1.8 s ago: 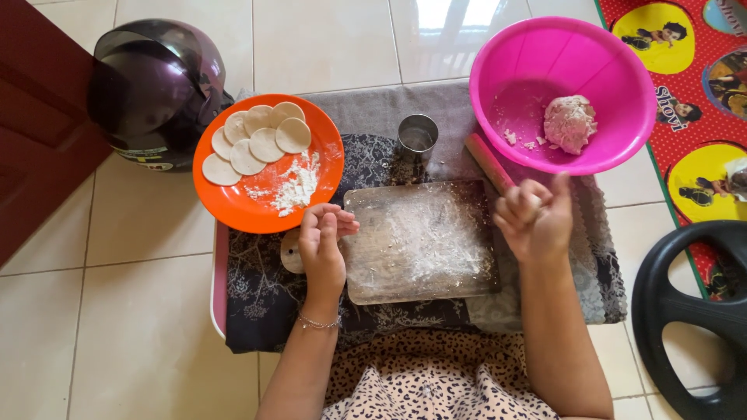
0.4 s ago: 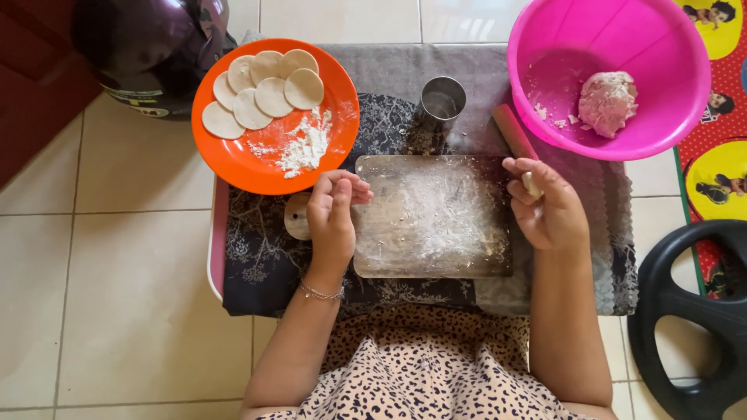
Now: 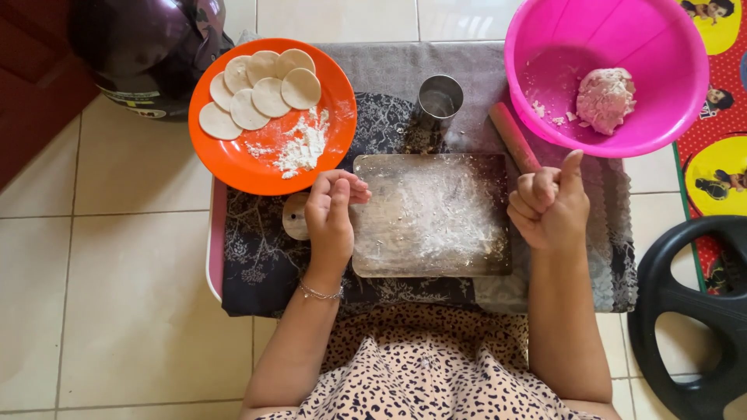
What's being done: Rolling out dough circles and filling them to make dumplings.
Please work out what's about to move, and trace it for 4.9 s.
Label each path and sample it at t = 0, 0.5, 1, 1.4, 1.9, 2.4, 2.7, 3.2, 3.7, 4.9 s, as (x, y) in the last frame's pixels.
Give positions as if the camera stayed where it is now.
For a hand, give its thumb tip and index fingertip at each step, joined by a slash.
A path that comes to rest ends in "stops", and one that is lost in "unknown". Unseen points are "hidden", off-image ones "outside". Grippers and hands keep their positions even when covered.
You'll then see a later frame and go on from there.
small dough piece: (523, 178) (515, 174) (544, 187) (527, 191) (520, 177) (545, 194) (482, 213) (394, 221) (403, 212) (404, 214)
left hand: (341, 180)/(355, 182) (341, 180)/(355, 182) (342, 179)/(354, 182) (346, 180)/(357, 184) (349, 180)/(361, 184) (348, 179)/(360, 183) (346, 184)/(363, 185) (376, 177)/(397, 216) (384, 194)/(403, 194) (394, 193)/(404, 189)
right hand: (586, 155)/(555, 204) (514, 178)/(504, 161) (568, 157)/(534, 183) (548, 161)/(520, 181) (550, 153)/(522, 169) (584, 160)/(545, 206) (506, 195)/(470, 198) (420, 246)/(417, 225) (553, 201)/(541, 183) (550, 193)/(535, 182)

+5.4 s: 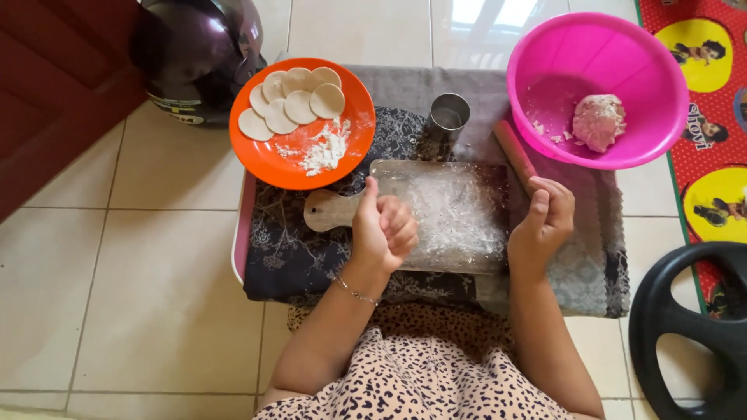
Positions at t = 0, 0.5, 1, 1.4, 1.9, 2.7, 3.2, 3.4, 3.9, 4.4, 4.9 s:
small dough piece: (408, 209) (404, 207) (420, 204) (433, 200) (439, 216) (447, 235) (451, 225) (447, 224) (444, 223) (440, 205) (436, 212)
left hand: (360, 176)/(377, 226) (403, 189)/(418, 191) (367, 178)/(380, 228) (423, 195)/(435, 182) (439, 218)/(438, 209) (451, 237)/(452, 219) (444, 225)/(439, 214) (441, 225)/(439, 212) (446, 232)/(428, 206) (433, 200)/(431, 194) (445, 225)/(430, 190)
right hand: (541, 191)/(528, 184) (543, 193)/(525, 185) (548, 194)/(526, 183) (477, 199)/(475, 186) (432, 231)/(434, 198) (472, 227)/(456, 211) (464, 222)/(460, 224) (465, 222)/(454, 214) (447, 228)/(445, 212) (454, 196)/(450, 210) (442, 209)/(441, 204)

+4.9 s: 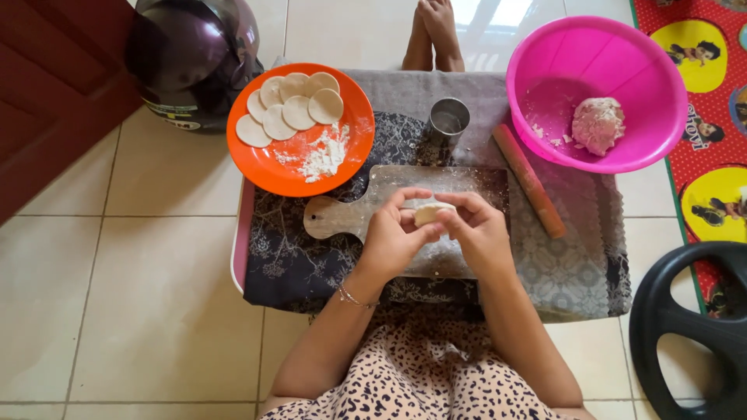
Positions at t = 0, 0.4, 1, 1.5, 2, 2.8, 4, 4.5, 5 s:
small dough piece: (433, 213) (445, 219) (444, 226) (440, 223) (443, 213) (453, 227) (448, 223) (450, 222) (445, 227)
left hand: (442, 227)/(427, 192) (435, 211)/(432, 210) (445, 231)/(433, 206) (445, 220)/(435, 197) (442, 229)/(428, 186) (444, 225)/(440, 212) (443, 226)/(427, 207) (442, 226)/(436, 222) (439, 222)/(436, 217)
right hand: (440, 211)/(438, 206) (459, 201)/(450, 221) (445, 214)/(445, 226) (465, 204)/(440, 206) (443, 219)/(441, 213) (460, 211)/(456, 230) (442, 225)/(445, 220) (447, 207)/(449, 219) (460, 210)/(457, 227)

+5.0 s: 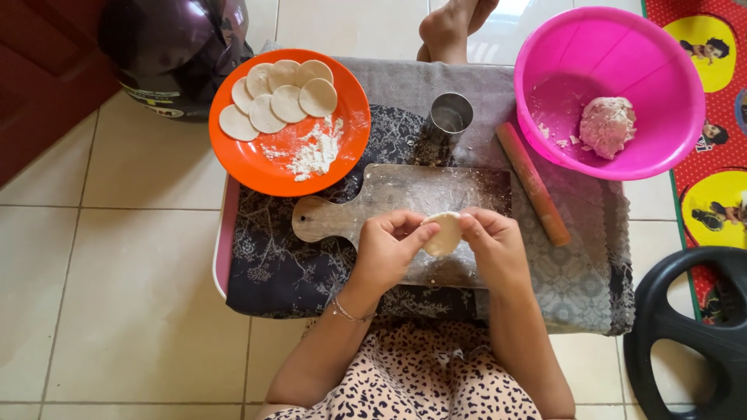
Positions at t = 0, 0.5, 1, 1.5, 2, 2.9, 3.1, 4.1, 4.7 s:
small dough piece: (442, 233) (441, 222) (438, 225) (444, 234) (447, 233) (454, 244) (453, 246) (441, 248) (440, 245)
left hand: (437, 228)/(433, 222) (442, 234)/(427, 197) (436, 242)/(421, 202) (431, 230)/(418, 216) (437, 238)/(419, 214) (449, 251)/(441, 243) (453, 253)/(448, 241) (438, 238)/(428, 205) (439, 245)/(422, 206)
right hand: (459, 215)/(455, 233) (440, 231)/(441, 199) (463, 219)/(457, 194) (442, 236)/(444, 208) (446, 231)/(454, 216) (448, 232)/(448, 230) (450, 231)/(451, 235) (446, 230)/(444, 235) (442, 233)/(444, 235)

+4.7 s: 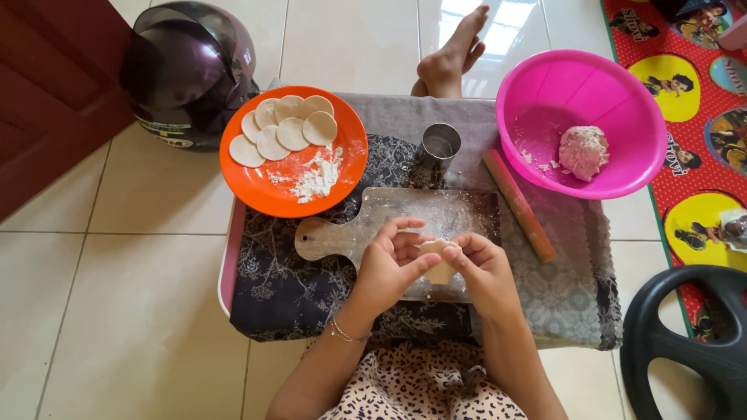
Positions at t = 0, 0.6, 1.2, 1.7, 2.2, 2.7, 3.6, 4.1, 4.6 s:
left hand: (438, 259)/(422, 224) (435, 255)/(417, 238) (425, 252)/(411, 239) (424, 248)/(411, 232) (427, 253)/(410, 220) (429, 252)/(416, 228) (431, 249)/(427, 239) (435, 251)/(433, 236) (419, 238)/(421, 226)
right hand: (441, 250)/(443, 251) (433, 263)/(441, 244) (428, 271)/(433, 253) (435, 264)/(436, 249) (431, 267)/(433, 251) (435, 258)/(438, 268) (438, 258)/(439, 245) (447, 249)/(449, 250) (451, 243)/(453, 233)

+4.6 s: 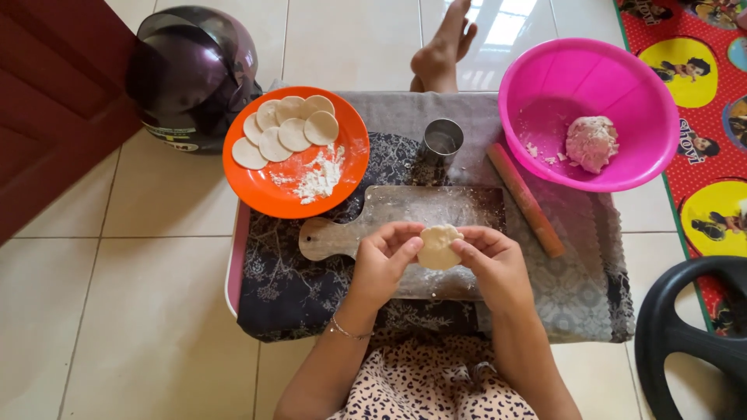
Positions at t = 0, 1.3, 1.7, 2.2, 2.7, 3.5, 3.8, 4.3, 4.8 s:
small dough piece: (439, 246) (443, 261) (442, 264) (442, 264) (436, 259) (440, 241) stops
left hand: (421, 239)/(422, 226) (439, 253)/(435, 250) (436, 256)/(433, 248) (442, 259)/(437, 245) (435, 247)/(431, 231) (433, 242)/(432, 214) (434, 239)/(429, 223) (433, 239)/(428, 219) (459, 303)/(439, 233)
right hand: (454, 243)/(456, 233) (446, 248)/(446, 248) (447, 249)/(447, 250) (446, 248)/(446, 252) (441, 255)/(461, 209) (444, 249)/(448, 217) (457, 230)/(452, 216) (519, 221)/(547, 219) (522, 220)/(541, 212)

